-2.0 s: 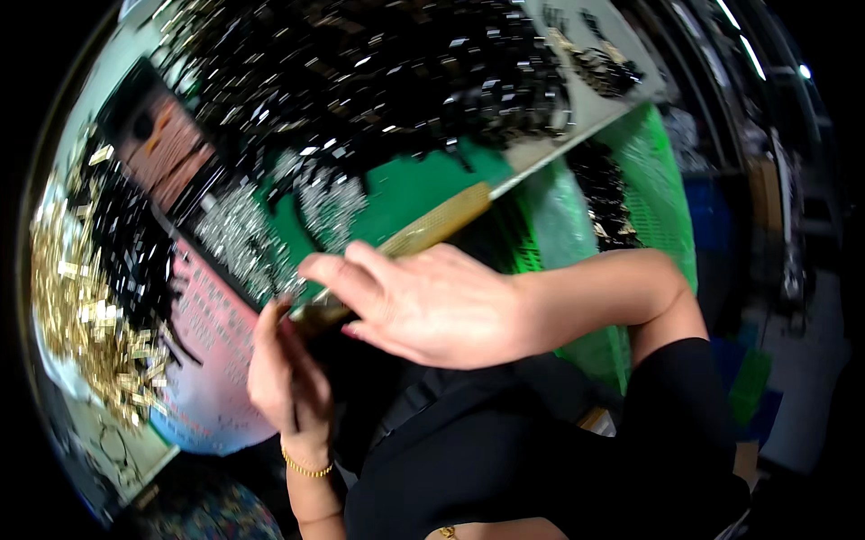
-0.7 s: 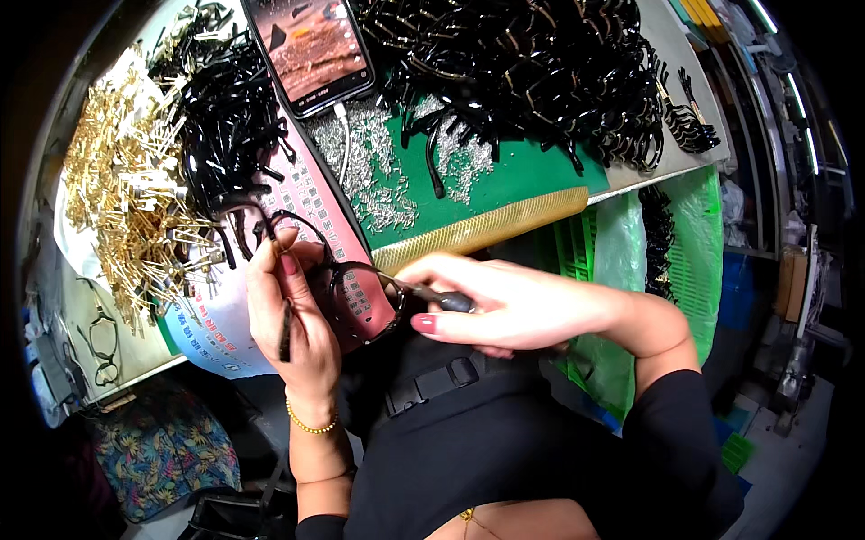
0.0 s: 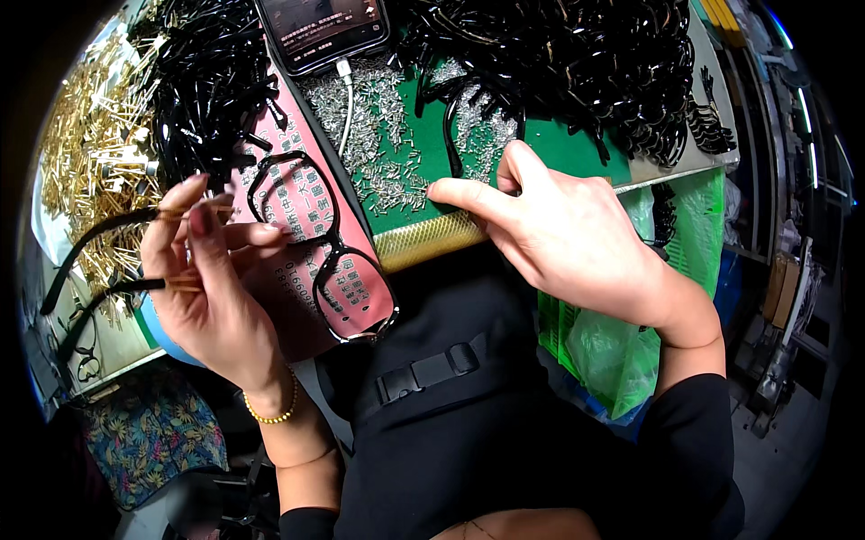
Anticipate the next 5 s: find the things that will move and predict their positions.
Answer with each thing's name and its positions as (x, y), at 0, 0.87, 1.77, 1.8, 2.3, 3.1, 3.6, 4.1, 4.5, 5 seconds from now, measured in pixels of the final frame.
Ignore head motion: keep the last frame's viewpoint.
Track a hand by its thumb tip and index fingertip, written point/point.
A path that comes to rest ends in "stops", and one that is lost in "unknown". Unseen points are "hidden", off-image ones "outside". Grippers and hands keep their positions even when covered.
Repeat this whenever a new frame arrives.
black electric screwdriver: hidden (441, 223) (430, 219) (430, 218) (430, 227) (481, 209) (511, 198) hidden hidden hidden
black eyeglass front frame: (324, 242) (346, 321) (349, 322) (348, 323) (349, 322) (344, 300) (307, 236) (307, 236) (307, 236) (288, 177)
black and gold temple arm: (115, 223) (234, 167) (250, 147) (249, 146) (256, 156) (220, 132) (178, 98) (178, 98) (178, 98) (145, 60)
black and gold temple arm: (122, 286) (268, 174) (301, 141) (300, 141) (302, 150) (238, 105) (96, 329) (116, 279) (175, 324) (262, 370)
left hand: (195, 217)/(194, 186) (301, 217)/(305, 202) (305, 210)/(312, 194) (306, 210)/(313, 195) (311, 212)/(313, 192) (278, 177)/(296, 166) (119, 295)/(139, 249) (137, 306)/(143, 270) (297, 363)/(286, 374) (326, 296)/(302, 299)
right hand: (496, 218)/(449, 190) (460, 249)/(371, 233) (443, 240)/(352, 217) (445, 241)/(354, 217) (448, 241)/(350, 218) (424, 208)/(383, 173) (496, 222)/(443, 196) (497, 219)/(424, 183) (486, 276)/(402, 247) (432, 271)/(350, 258)

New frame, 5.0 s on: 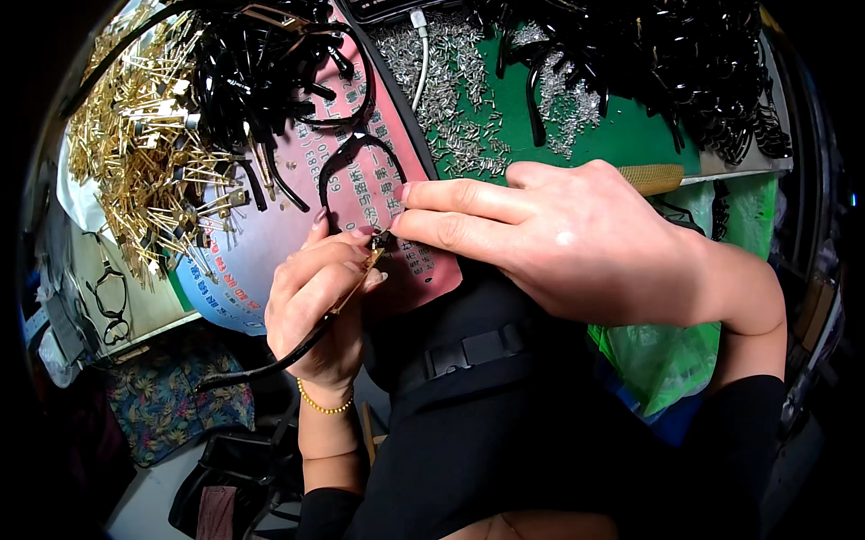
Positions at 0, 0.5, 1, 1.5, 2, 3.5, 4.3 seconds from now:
black electric screwdriver: hidden hidden hidden (625, 182) (555, 105) (660, 191) (635, 259)
black eyeglass front frame: (354, 130) (350, 130) (352, 130) (353, 131) (125, 415) hidden (109, 304)
black and gold temple arm: (182, 9) (167, 40) (169, 38) (181, 41) (56, 306) hidden hidden
black and gold temple arm: (308, 342) (347, 289) (354, 355) (329, 337) (80, 290) hidden hidden
black and gold temple arm: hidden hidden hidden hidden hidden (603, 174) (528, 252)
left hand: (385, 263)/(360, 265) (364, 265)/(368, 251) (373, 261)/(363, 262) (371, 248)/(358, 250) (285, 436)/(213, 390) (52, 188)/(59, 171) (490, 285)/(512, 233)
right hand: (504, 245)/(418, 224) (502, 246)/(425, 229) (492, 248)/(424, 229) (464, 239)/(444, 206) (549, 115)/(581, 109) (602, 200)/(584, 155) (564, 272)/(582, 247)

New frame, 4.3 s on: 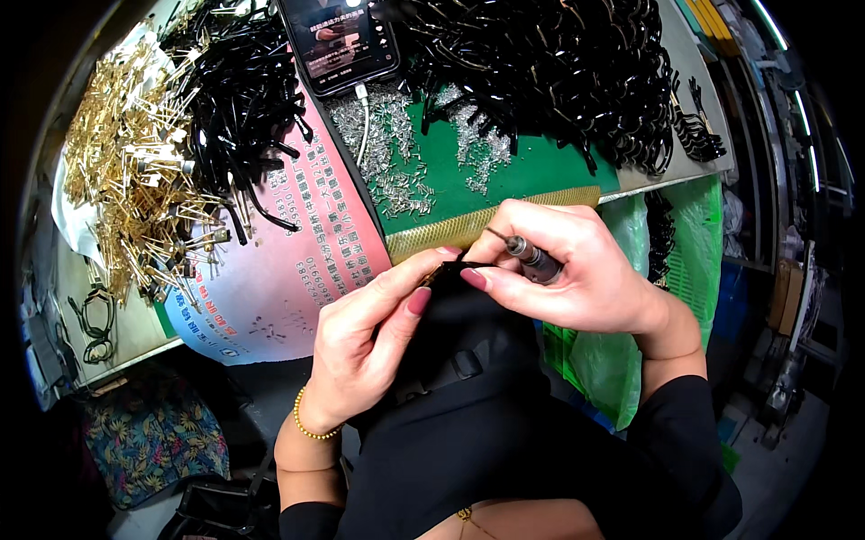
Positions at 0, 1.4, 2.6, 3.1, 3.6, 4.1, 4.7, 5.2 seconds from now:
black electric screwdriver: (538, 262) hidden (303, 205) (516, 213) (551, 198) (547, 198) hidden hidden
black and gold temple arm: (450, 270) (393, 175) hidden hidden (426, 377) (434, 376) (368, 359) (360, 353)
black and gold temple arm: hidden hidden hidden (475, 197) (501, 198) (500, 202) (385, 192) (396, 186)
left hand: (424, 301)/(438, 258) (394, 234)/(404, 215) (198, 261)/(184, 247) (200, 236)/(203, 221) (438, 272)/(445, 250) (442, 273)/(448, 248) (405, 247)/(411, 238) (416, 235)/(426, 236)
right hand: (478, 280)/(492, 259) (521, 219)/(480, 186) (332, 219)/(348, 208) (467, 267)/(468, 248) (487, 204)/(489, 192) (488, 201)/(490, 193) (533, 214)/(506, 185) (526, 209)/(487, 180)

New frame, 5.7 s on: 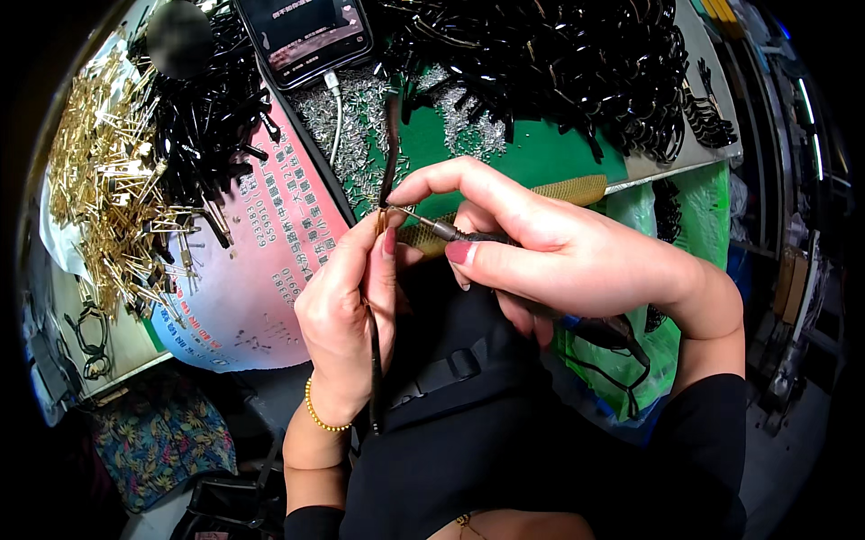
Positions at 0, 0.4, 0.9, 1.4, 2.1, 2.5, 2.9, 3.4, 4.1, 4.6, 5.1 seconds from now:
black electric screwdriver: (507, 256) (630, 156) (691, 101) (706, 79) (474, 218) hidden hidden hidden hidden hidden hidden
black eyeglass front frame: hidden hidden hidden hidden (343, 273) (305, 226) (321, 242) (319, 253) (344, 320) stops
black and gold temple arm: (374, 358) (311, 351) (230, 338) (235, 354) (297, 370) (339, 365) (304, 370) (141, 192) (266, 201) (335, 226) (305, 202)
black and gold temple arm: (389, 169) (322, 183) (242, 208) (225, 204) (286, 187) (378, 206) (326, 168) (159, 156) (251, 166) (279, 200) (256, 154)
left hand: (387, 239)/(389, 212) (385, 233)/(388, 204) (278, 244)/(294, 215) (269, 255)/(280, 223) (289, 239)/(295, 215) (358, 243)/(372, 230) (336, 219)/(367, 208) (222, 174)/(227, 145) (300, 216)/(307, 192) (292, 234)/(311, 210) (308, 235)/(317, 212)
right hand: (464, 255)/(420, 205) (482, 263)/(467, 195) (676, 89)/(674, 84) (691, 70)/(695, 52) (485, 236)/(458, 193) (498, 222)/(442, 197) (504, 227)/(449, 196) (497, 217)/(434, 192) (456, 245)/(365, 230) (451, 246)/(367, 229) (441, 242)/(356, 226)

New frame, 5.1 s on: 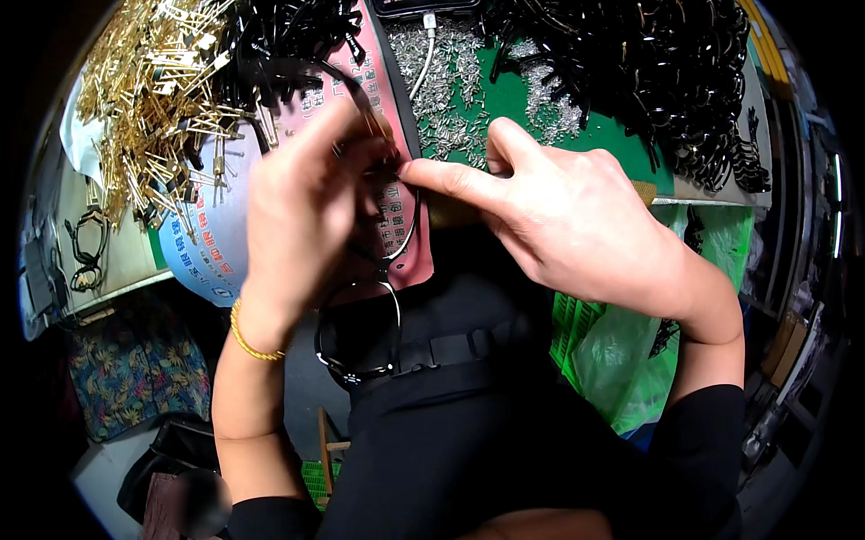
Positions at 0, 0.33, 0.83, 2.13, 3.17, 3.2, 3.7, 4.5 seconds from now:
black electric screwdriver: hidden hidden (628, 192) (529, 185) hidden hidden hidden hidden
black eyeglass front frame: (378, 270) (383, 270) (389, 273) (364, 170) (363, 115) (362, 116) (359, 119) (378, 130)
black and gold temple arm: (374, 130) (356, 108) (360, 103) (332, 425) (333, 347) (352, 273) (325, 326) (295, 283)
black and gold temple arm: (331, 72) (336, 61) (339, 52) outside outside outside outside outside
left hand: (366, 167)/(384, 144) (367, 144)/(377, 131) (372, 143)/(382, 134) (349, 317)/(336, 314) (370, 233)/(357, 240) (361, 230)/(353, 238) (365, 244)/(358, 243) (405, 253)/(392, 249)
right hand: (504, 206)/(424, 167) (498, 199)/(416, 158) (452, 203)/(433, 129) (531, 208)/(459, 167) (491, 234)/(413, 207) (490, 234)/(414, 208) (487, 234)/(415, 213) (546, 83)/(537, 59)

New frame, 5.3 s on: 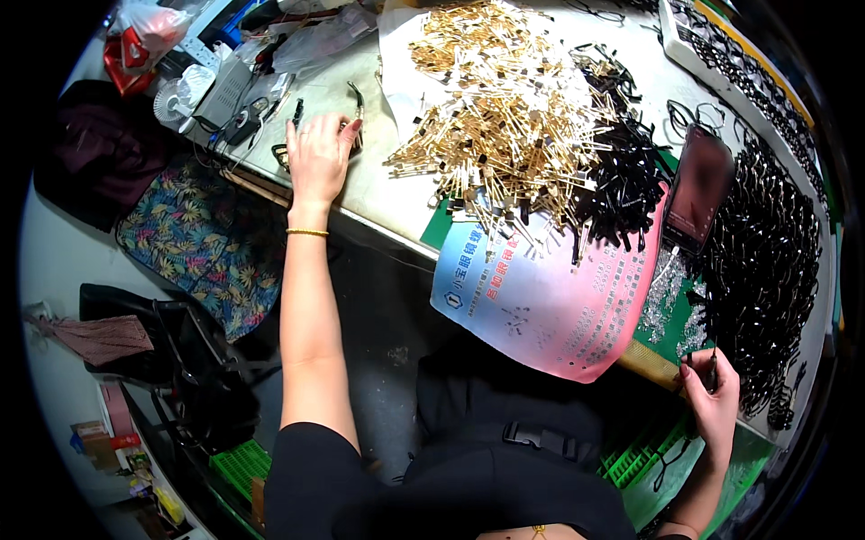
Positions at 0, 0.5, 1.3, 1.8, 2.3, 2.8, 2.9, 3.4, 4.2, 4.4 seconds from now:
black electric screwdriver: (711, 378) (690, 388) (685, 411) (666, 428) hidden hidden hidden hidden (671, 390) (673, 384)
black eyeglass front frame: (297, 153) (311, 139) stops
black and gold temple arm: (688, 362) (668, 373) (641, 379) (628, 412) (642, 313) (651, 311) (644, 304) (644, 297) (648, 304) (650, 306)
left hand: (360, 127)/(344, 115) (401, 99)/(399, 94) (617, 382)/(631, 373) (605, 409)/(622, 401) (619, 351)/(625, 342) (635, 351)/(640, 340) (627, 343)/(630, 334) (626, 333)/(629, 326) (628, 337)/(635, 328) (624, 341)/(636, 324)
right hand: (684, 367)/(687, 364) (666, 383)/(669, 372) (656, 403)/(656, 378) (646, 427)/(649, 413) (684, 384)/(688, 358) (680, 381)/(679, 352) (680, 381)/(679, 352) (680, 380)/(680, 349) (666, 373)/(652, 340) (665, 370)/(653, 333)

